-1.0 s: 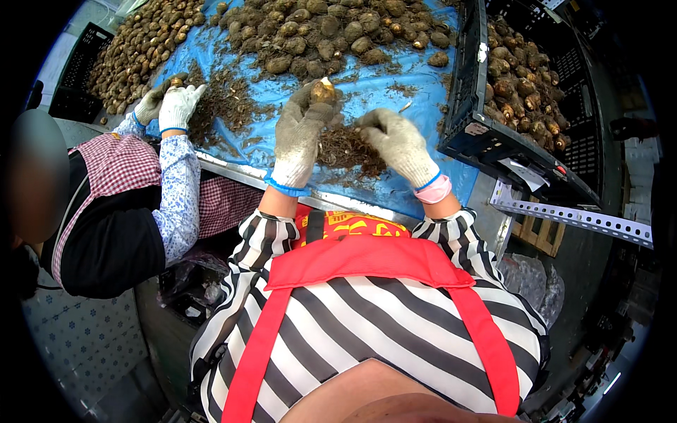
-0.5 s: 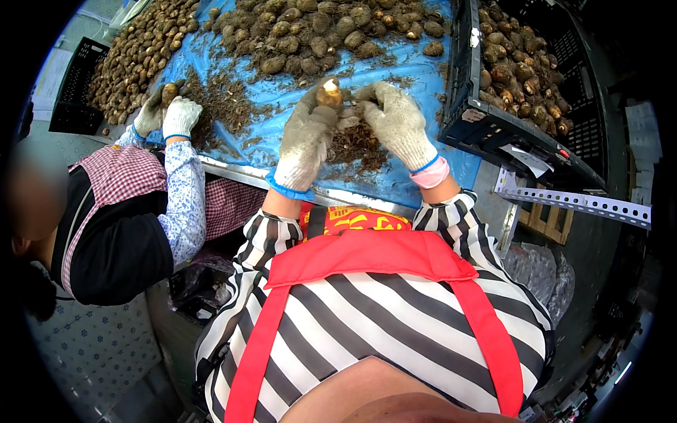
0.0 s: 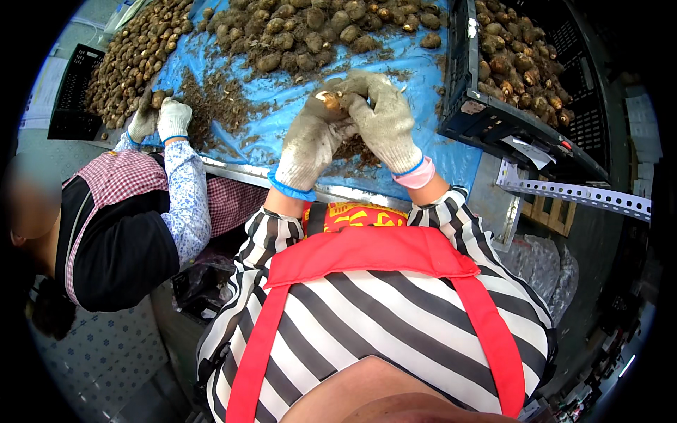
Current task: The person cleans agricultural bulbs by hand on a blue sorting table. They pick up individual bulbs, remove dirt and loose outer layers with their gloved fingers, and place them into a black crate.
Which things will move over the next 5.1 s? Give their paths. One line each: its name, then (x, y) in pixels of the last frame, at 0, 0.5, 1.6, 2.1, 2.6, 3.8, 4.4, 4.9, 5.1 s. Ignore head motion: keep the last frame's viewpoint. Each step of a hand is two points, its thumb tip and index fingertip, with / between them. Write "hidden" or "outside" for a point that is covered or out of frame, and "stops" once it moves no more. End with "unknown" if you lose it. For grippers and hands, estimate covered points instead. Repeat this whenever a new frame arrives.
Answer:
small brown taro bulb with pale tip: (331, 103) (337, 116) (344, 122) (361, 132) (348, 121) (338, 127) (344, 129) (341, 133) (350, 139)
left hand: (324, 97)/(337, 82) (320, 110)/(336, 82) (345, 127)/(336, 92) (360, 140)/(334, 93) (343, 124)/(333, 102) (318, 121)/(352, 106) (323, 124)/(350, 115) (321, 116)/(361, 115) (326, 128)/(357, 125)
right hand: (351, 98)/(350, 86) (351, 110)/(342, 97) (353, 119)/(340, 103) (356, 105)/(355, 98) (357, 113)/(353, 106) (363, 124)/(352, 112) (373, 108)/(370, 101) (356, 127)/(349, 109) (361, 118)/(357, 113)

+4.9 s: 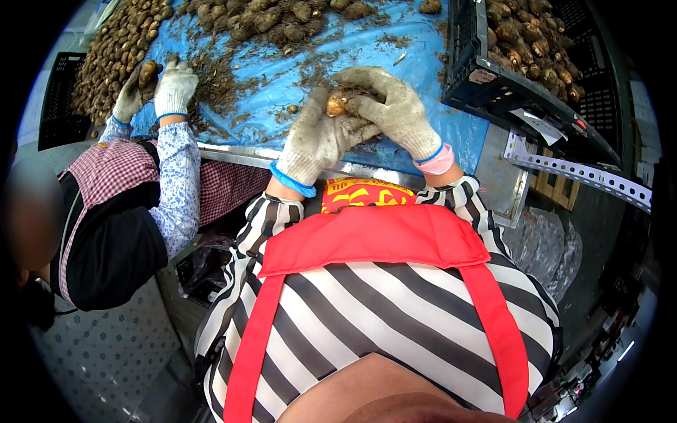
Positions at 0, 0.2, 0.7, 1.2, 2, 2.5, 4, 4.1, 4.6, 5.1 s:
small brown taro bulb with pale tip: (337, 105) (347, 110) (348, 116) (346, 114) (339, 115) (339, 117) hidden hidden hidden hidden
left hand: (314, 87)/(358, 84) (320, 99)/(354, 95) (322, 97)/(358, 93) (332, 97)/(360, 101) (315, 87)/(360, 93) (312, 91)/(357, 100) (80, 59)/(90, 43) (69, 53)/(78, 36) (274, 86)/(297, 80) (291, 93)/(312, 89)
right hand: (354, 97)/(344, 78) (358, 87)/(353, 83) (357, 98)/(353, 86) (360, 101)/(356, 92) (357, 105)/(352, 88) (349, 104)/(347, 97) (390, 95)/(383, 90) (380, 99)/(374, 93) (383, 29)/(393, 22) outside

